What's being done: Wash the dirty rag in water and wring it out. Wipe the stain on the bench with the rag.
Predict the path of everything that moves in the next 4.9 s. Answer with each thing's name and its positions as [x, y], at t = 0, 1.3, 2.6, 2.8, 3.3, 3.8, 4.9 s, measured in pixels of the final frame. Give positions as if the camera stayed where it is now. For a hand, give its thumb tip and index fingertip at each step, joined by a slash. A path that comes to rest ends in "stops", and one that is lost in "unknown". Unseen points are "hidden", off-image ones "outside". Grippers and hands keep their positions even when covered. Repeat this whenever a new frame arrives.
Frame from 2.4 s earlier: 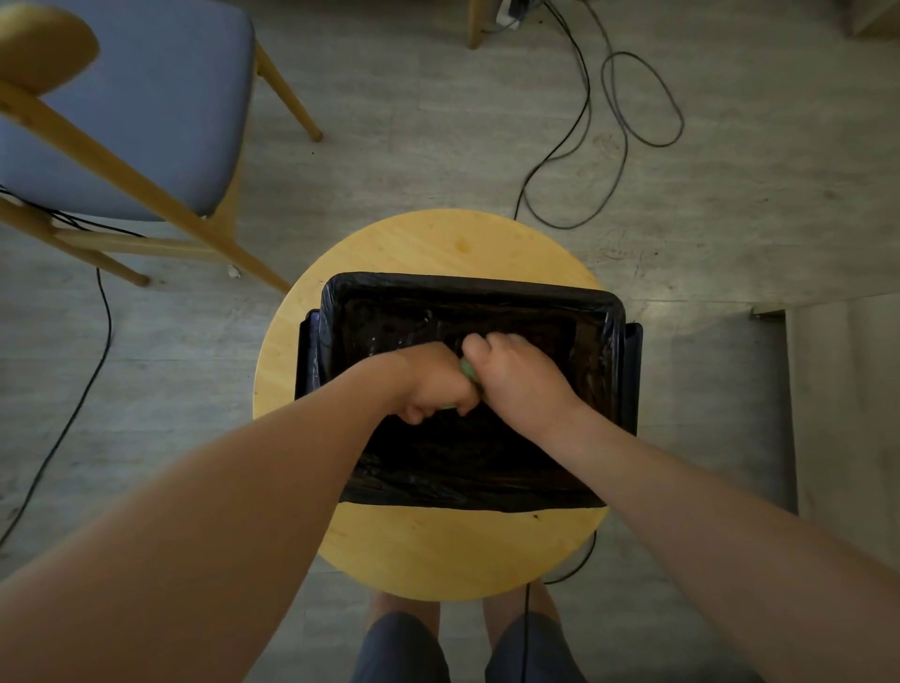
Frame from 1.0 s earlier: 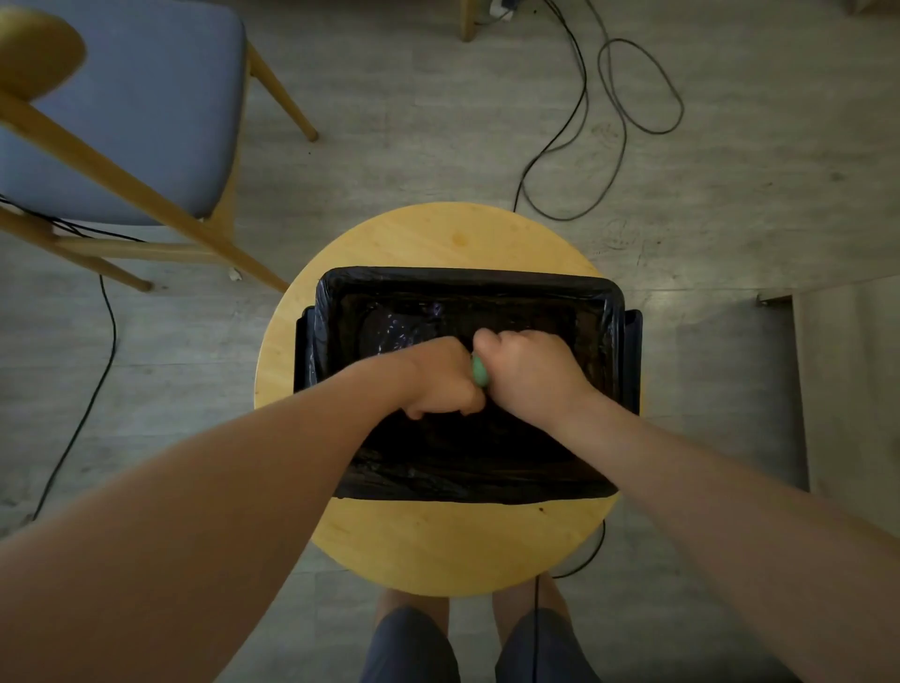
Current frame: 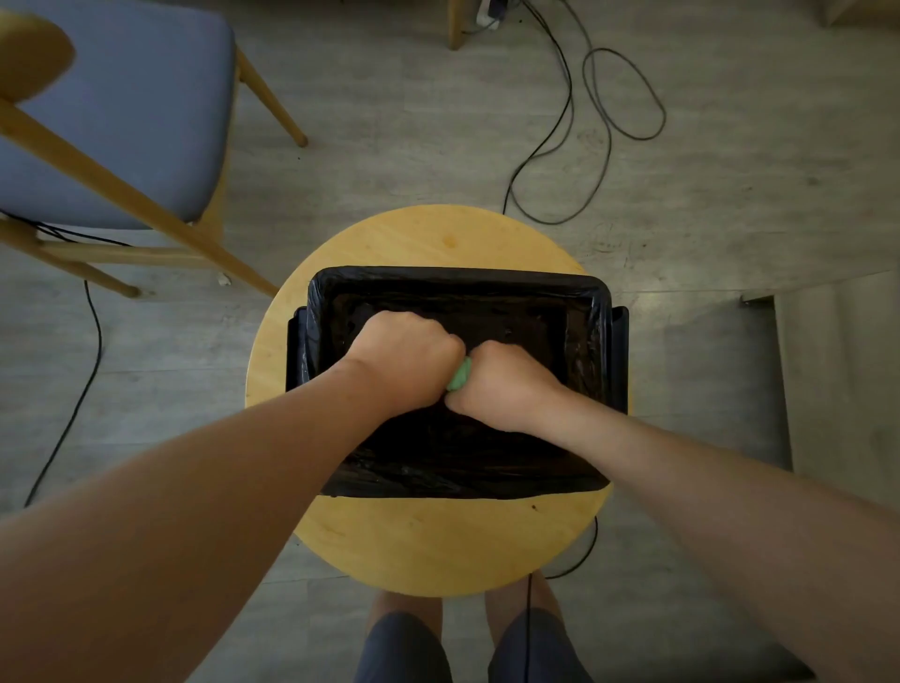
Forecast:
green rag: [460, 375] [425, 385] outside outside outside outside outside
left hand: [439, 359]/[436, 352] [391, 435]/[378, 415] outside outside outside outside outside
right hand: [447, 399]/[462, 398] [429, 384]/[437, 348] outside outside outside outside outside

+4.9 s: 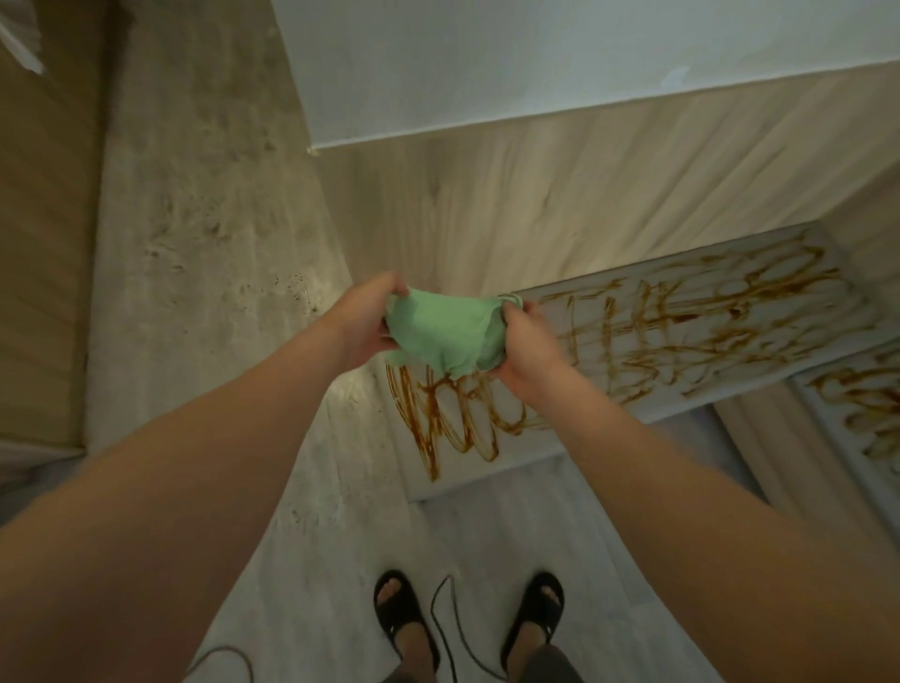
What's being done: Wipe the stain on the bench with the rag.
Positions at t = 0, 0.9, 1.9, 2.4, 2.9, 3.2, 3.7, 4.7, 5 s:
green rag: [447, 332] [397, 353] [399, 354] [414, 402] [402, 352] [407, 366] [433, 452] [465, 348] [438, 348]
left hand: [406, 296]/[413, 297] [377, 357]/[377, 321] [403, 363]/[401, 339] [375, 390]/[388, 386] [391, 389]/[378, 377] [372, 401]/[369, 390] [381, 412]/[388, 406] [439, 405]/[411, 382] [439, 407]/[417, 385]
right hand: [501, 309]/[501, 300] [413, 349]/[408, 334] [409, 366]/[404, 344] [399, 403]/[394, 380] [381, 359]/[380, 331] [384, 380]/[381, 350] [415, 483]/[397, 441] [440, 354]/[447, 327] [422, 359]/[416, 336]

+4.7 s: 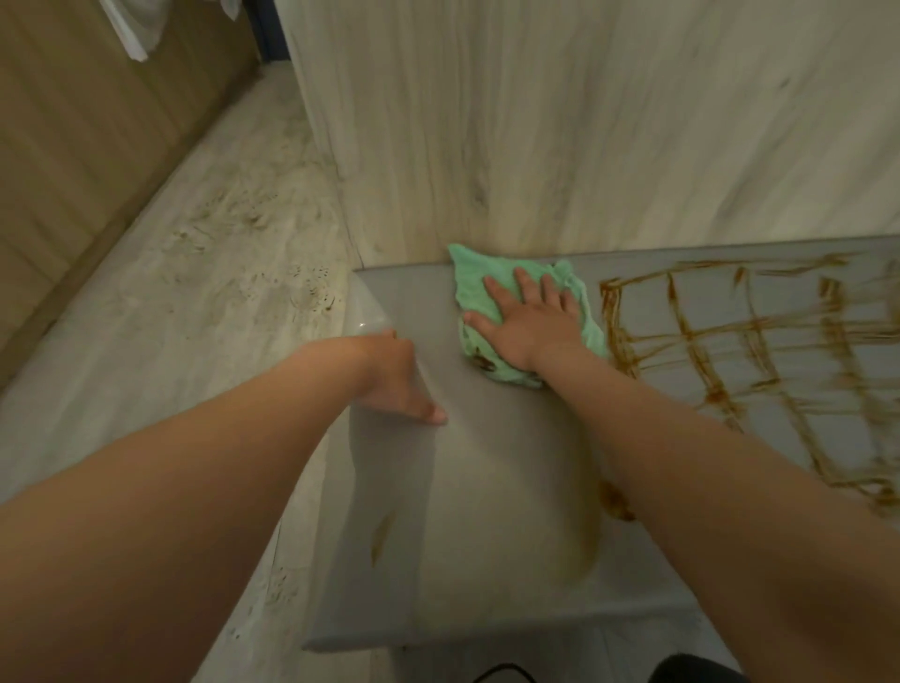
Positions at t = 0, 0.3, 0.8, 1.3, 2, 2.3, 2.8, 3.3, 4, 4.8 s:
green rag: [520, 315] [467, 306] [572, 321] [591, 467] [707, 447] [767, 362] [768, 282] [747, 357] outside [877, 276]
left hand: [444, 408]/[401, 362] [446, 416]/[413, 371] [445, 412]/[409, 375] [451, 416]/[406, 377] [587, 353]/[554, 306] [587, 381]/[559, 314] [584, 383]/[561, 314] [577, 382]/[553, 318] [741, 410]/[685, 331] [717, 406]/[693, 315]
right hand: [468, 313]/[490, 277] [431, 316]/[429, 283] [513, 319]/[538, 285] [521, 482]/[541, 409] [656, 449]/[650, 387] [709, 340]/[732, 311] [729, 255]/[767, 248] [709, 354]/[704, 317] outside [821, 251]/[861, 244]

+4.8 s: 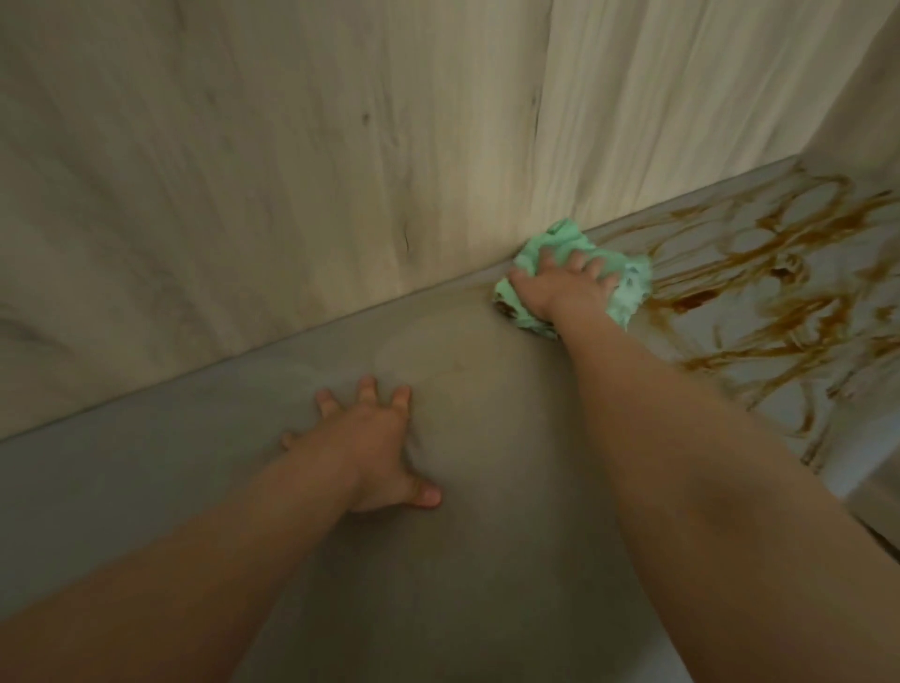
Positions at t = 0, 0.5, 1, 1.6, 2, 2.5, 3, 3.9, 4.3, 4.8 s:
green rag: [570, 279] [569, 409] [556, 476] [629, 570] [722, 514] [778, 408] [783, 338] [677, 258] [688, 300] [641, 258]
left hand: [441, 498]/[405, 382] [450, 504]/[404, 382] [446, 496]/[404, 381] [595, 494]/[585, 504] [626, 482]/[620, 480] [666, 400]/[605, 352] [651, 394]/[576, 294] [648, 397]/[562, 307] stops
right hand: [515, 269]/[551, 250] [517, 416]/[516, 361] [574, 596]/[583, 563] [703, 458]/[716, 429] [856, 370]/[864, 387] [732, 375]/[770, 339] [738, 314]/[772, 289] [634, 246]/[652, 227] [670, 348]/[644, 307] [602, 275]/[600, 243]

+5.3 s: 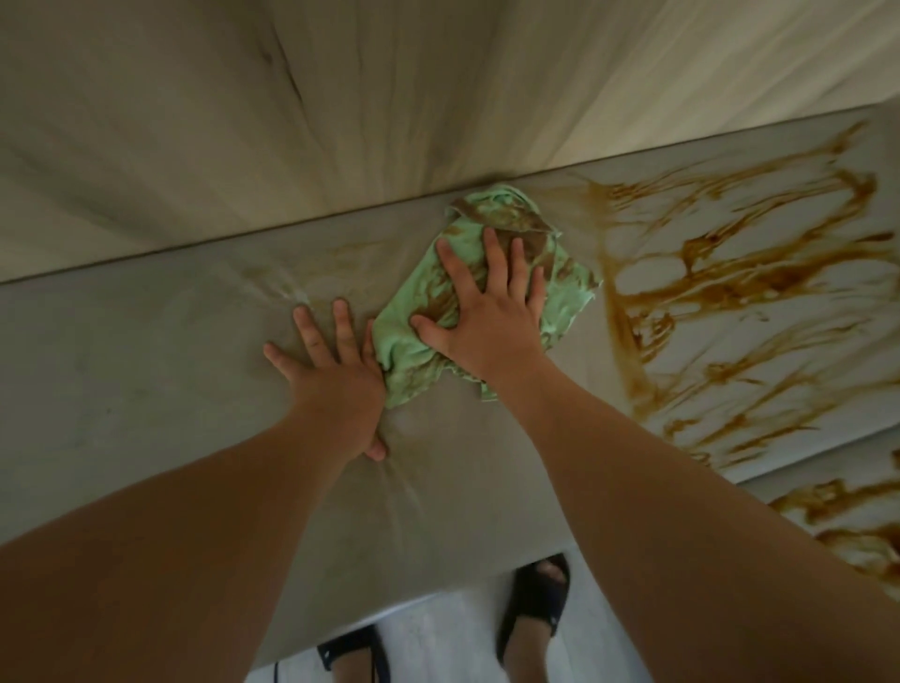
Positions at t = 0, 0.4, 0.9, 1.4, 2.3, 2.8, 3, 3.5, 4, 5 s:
green rag: [482, 292] [566, 262] [627, 237] [647, 192] [637, 356] [627, 391] [641, 429] [812, 367] [813, 296] [837, 194]
left hand: [393, 446]/[359, 318] [427, 374]/[373, 320] [594, 298]/[539, 251] [583, 349]/[553, 248] [568, 331]/[547, 246] [573, 338]/[545, 247] [578, 351]/[549, 244] [685, 335]/[683, 241] [695, 344]/[727, 214] [686, 336]/[710, 211]
right hand: [415, 318]/[447, 240] [518, 281]/[560, 197] [588, 258]/[592, 192] [589, 200]/[632, 160] [608, 436]/[604, 368] [582, 438]/[607, 369] [613, 496]/[616, 416] [778, 367]/[841, 324] [790, 296]/[832, 259] [818, 185]/[895, 160]

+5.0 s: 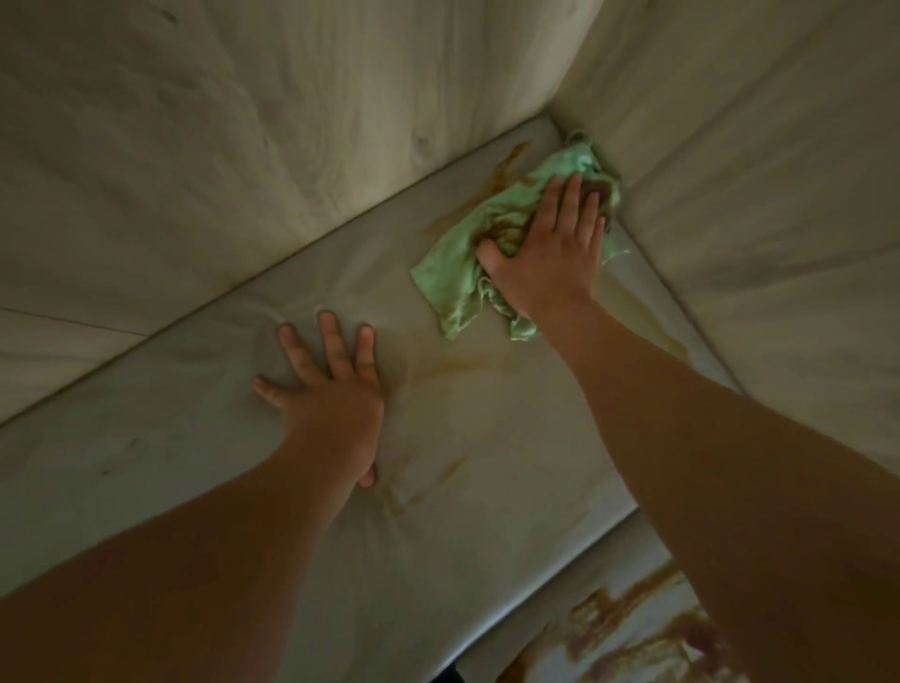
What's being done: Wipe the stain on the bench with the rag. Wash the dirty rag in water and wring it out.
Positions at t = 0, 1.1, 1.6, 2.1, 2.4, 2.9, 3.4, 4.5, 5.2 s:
green rag: [513, 239] [612, 337] [454, 381] [277, 479] outside outside hidden hidden hidden
left hand: [378, 473]/[352, 323] [379, 471]/[355, 321] [353, 474]/[316, 369] outside/[0, 641] outside outside unknown
right hand: [479, 241]/[563, 180] [592, 344]/[661, 323] [404, 423]/[452, 353] [230, 513]/[270, 430] outside outside unknown

